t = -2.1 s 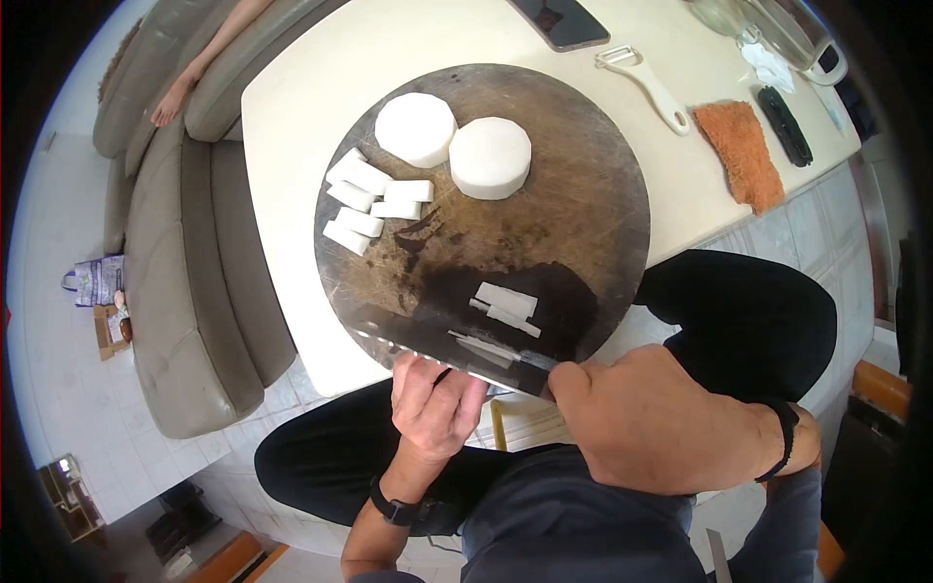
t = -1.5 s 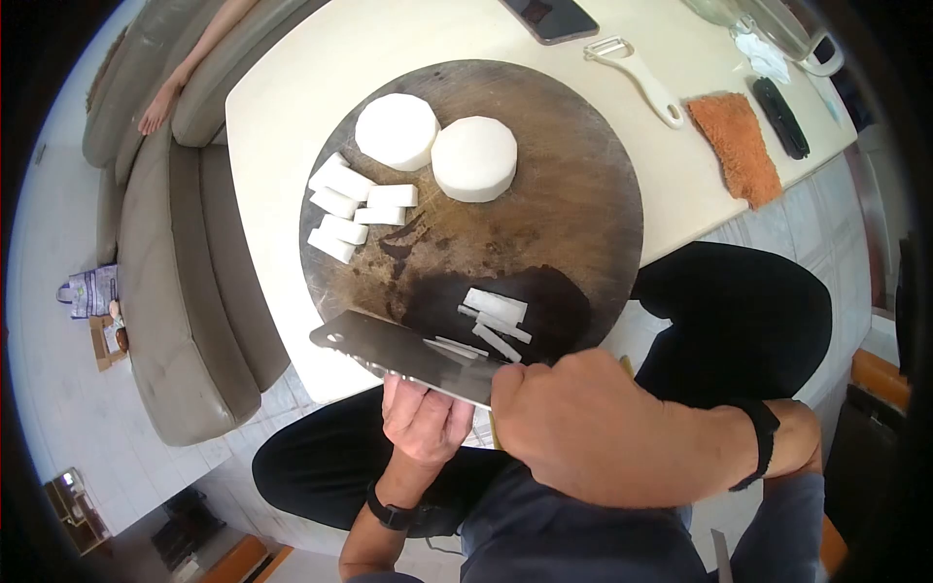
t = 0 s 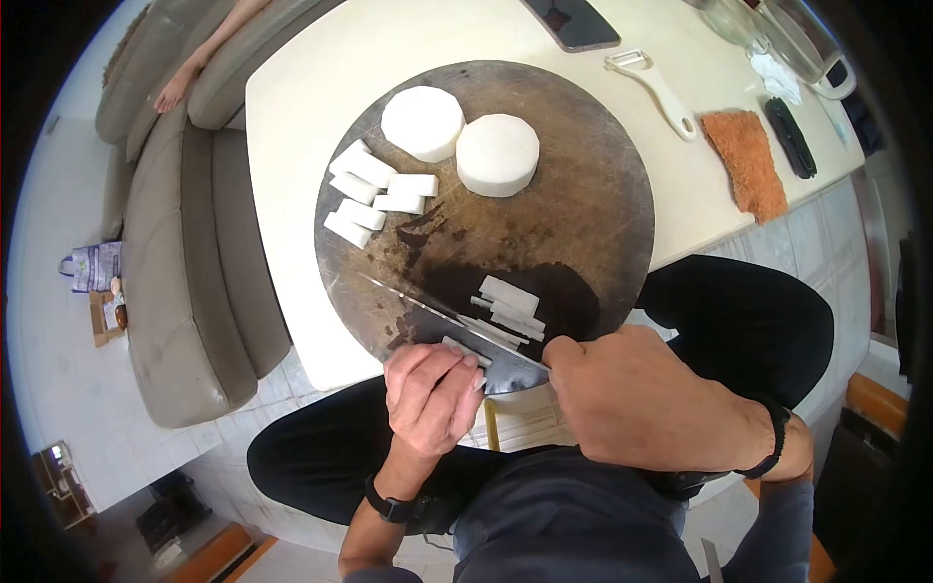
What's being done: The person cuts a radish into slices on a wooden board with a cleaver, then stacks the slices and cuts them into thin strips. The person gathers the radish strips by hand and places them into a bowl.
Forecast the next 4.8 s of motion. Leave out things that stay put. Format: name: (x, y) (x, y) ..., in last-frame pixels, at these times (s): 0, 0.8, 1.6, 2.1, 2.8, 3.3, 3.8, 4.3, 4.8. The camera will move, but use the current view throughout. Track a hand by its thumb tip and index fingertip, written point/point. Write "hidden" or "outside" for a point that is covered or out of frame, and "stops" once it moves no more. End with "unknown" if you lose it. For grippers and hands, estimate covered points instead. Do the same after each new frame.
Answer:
steel cleaver with black handle: (466, 326) (470, 375) (451, 354) (431, 362) (494, 343) (499, 359) (488, 350) (478, 362) (476, 336)
left hand: (477, 370)/(470, 361) (470, 381)/(463, 375) (478, 383)/(470, 371) (475, 385)/(465, 376) (509, 387)/(504, 363) (507, 386)/(503, 373) (509, 386)/(505, 374) (501, 388)/(499, 382) (494, 391)/(474, 373)
right hand: (571, 403)/(577, 388) (579, 448)/(584, 427) (553, 429)/(556, 412) (541, 437)/(542, 416) (597, 421)/(601, 400) (603, 441)/(606, 416) (594, 427)/(596, 407) (583, 442)/(583, 417) (576, 415)/(583, 400)

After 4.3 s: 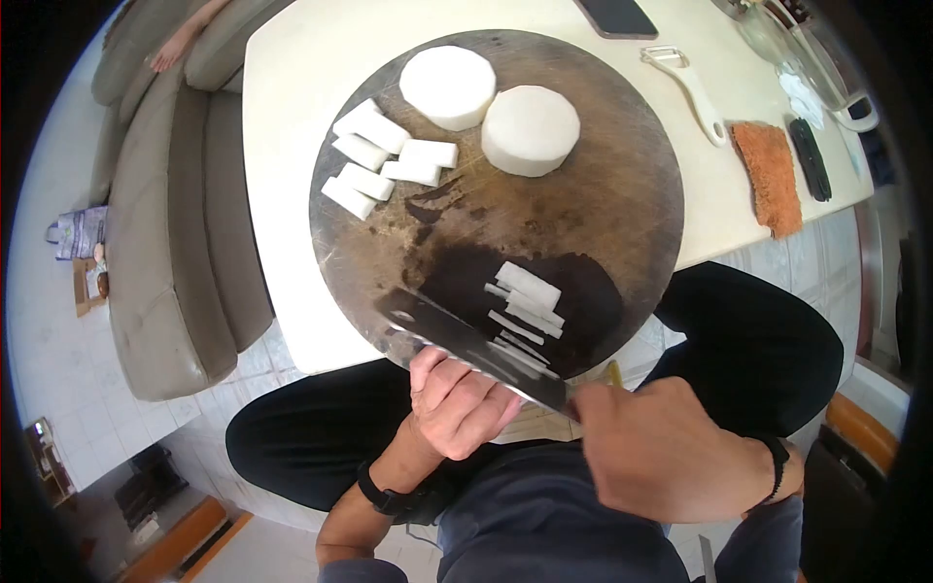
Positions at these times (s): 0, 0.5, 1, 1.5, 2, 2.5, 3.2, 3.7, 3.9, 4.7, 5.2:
steel cleaver with black handle: (488, 357) (491, 328) (492, 338) (498, 331) (495, 323) (494, 323) (502, 333) (484, 331) (467, 326) (540, 368) (495, 330)
left hand: (505, 383)/(506, 378) (499, 387)/(482, 367) (496, 383)/(482, 357) (498, 378)/(473, 352) (495, 380)/(469, 342) (494, 377)/(467, 341) (489, 378)/(464, 343) (484, 378)/(461, 348) (486, 377)/(461, 347) (459, 372)/(438, 353) (391, 349)/(452, 295)
right hand: (596, 449)/(599, 423) (591, 420)/(601, 407) (577, 432)/(594, 419) (577, 429)/(592, 412) (573, 428)/(587, 406) (555, 438)/(567, 423) (547, 452)/(569, 453) (540, 446)/(560, 442) (536, 432)/(546, 421) (600, 460)/(609, 462) (565, 425)/(564, 444)

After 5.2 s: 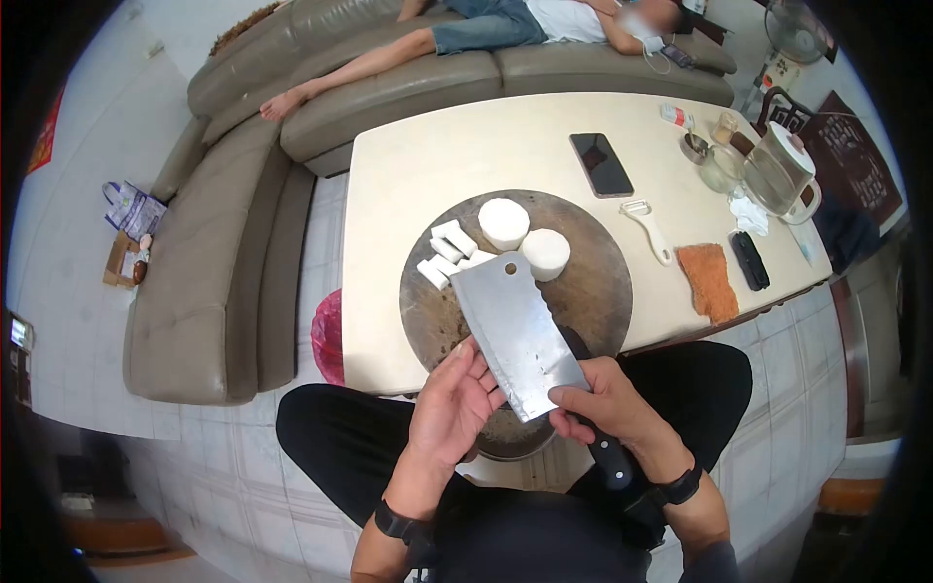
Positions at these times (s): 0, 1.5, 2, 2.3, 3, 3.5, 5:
steel cleaver with black handle: (520, 337) (567, 324) (540, 345) (522, 365) (509, 400) (461, 386) (514, 407)
narrow white radish slice: hidden (475, 354) (476, 384) (477, 384) hidden hidden hidden
flat white radish slice: hidden (483, 340) (483, 340) (483, 340) (483, 340) (483, 340) (425, 333)
left hand: (463, 343)/(496, 326) (460, 344)/(447, 318) (459, 373)/(444, 350) (461, 376)/(451, 358) (467, 404)/(471, 389) (468, 413)/(467, 400) (416, 340)/(422, 327)
right hand: (555, 396)/(554, 415) (584, 389)/(583, 402) (578, 409)/(584, 422) (567, 427)/(580, 428) (558, 457)/(566, 445) (524, 453)/(528, 436) (569, 461)/(579, 455)

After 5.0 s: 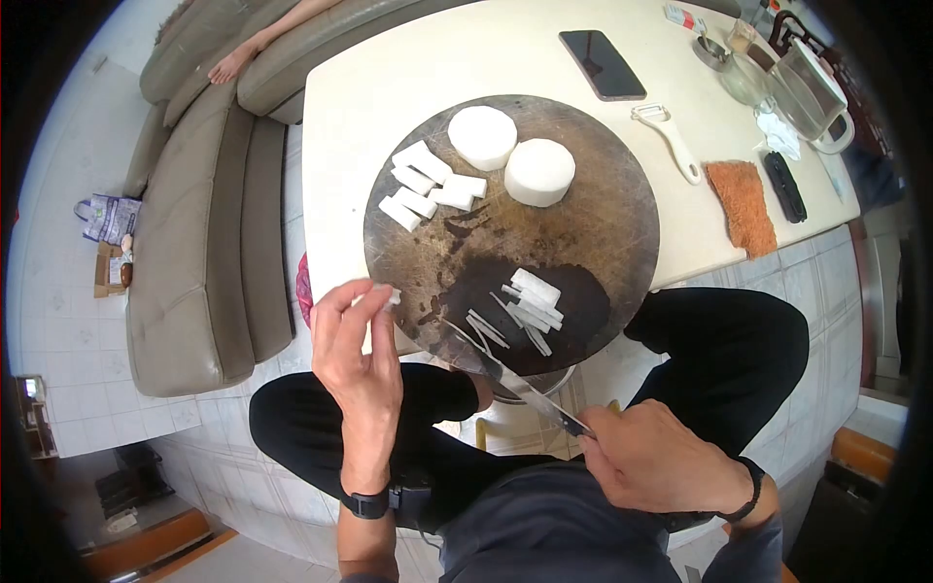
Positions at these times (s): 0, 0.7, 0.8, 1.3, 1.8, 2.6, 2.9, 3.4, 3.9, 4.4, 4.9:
steel cleaver with black handle: (513, 380) (526, 366) (525, 369) (495, 351) (480, 348) (465, 341) (493, 352) (472, 337) (566, 264) (566, 270) (547, 288)
flat white radish slice: (389, 296) (501, 367) (502, 370) hidden hidden hidden hidden hidden hidden hidden hidden
single thin radish strip: hidden hidden hidden hidden hidden hidden hidden hidden hidden (503, 345) (483, 344)
left hand: (380, 305)/(383, 290) (495, 377)/(496, 357) (494, 378)/(494, 358) (489, 380)/(490, 361) (488, 382)/(489, 365) (483, 384)/(488, 365) (487, 382)/(489, 363) (492, 379)/(490, 360) (544, 382)/(548, 353) (517, 381)/(533, 368) (460, 349)/(470, 337)
right hand: (585, 451)/(597, 440) (603, 441)/(607, 423) (604, 451)/(608, 430) (572, 434)/(579, 417) (568, 432)/(571, 416) (549, 424)/(557, 408) (580, 440)/(586, 420) (548, 411)/(559, 398) (625, 350)/(637, 347) (621, 362)/(636, 356) (606, 372)/(620, 368)

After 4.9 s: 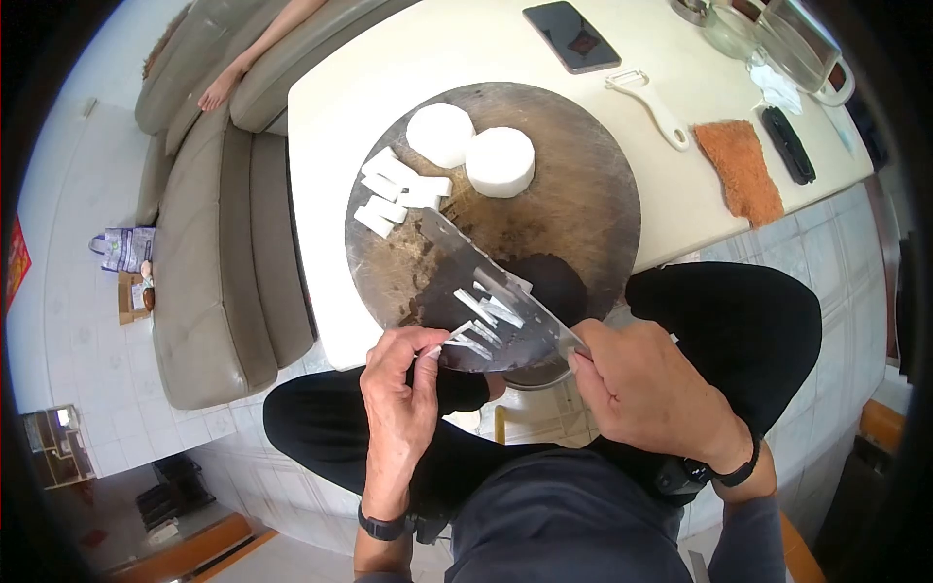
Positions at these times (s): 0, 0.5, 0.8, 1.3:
single thin radish strip: (456, 343) (455, 324) (438, 309) hidden
left hand: (433, 350)/(442, 337) (423, 342)/(435, 329) (417, 325)/(419, 312) (478, 331)/(475, 304)

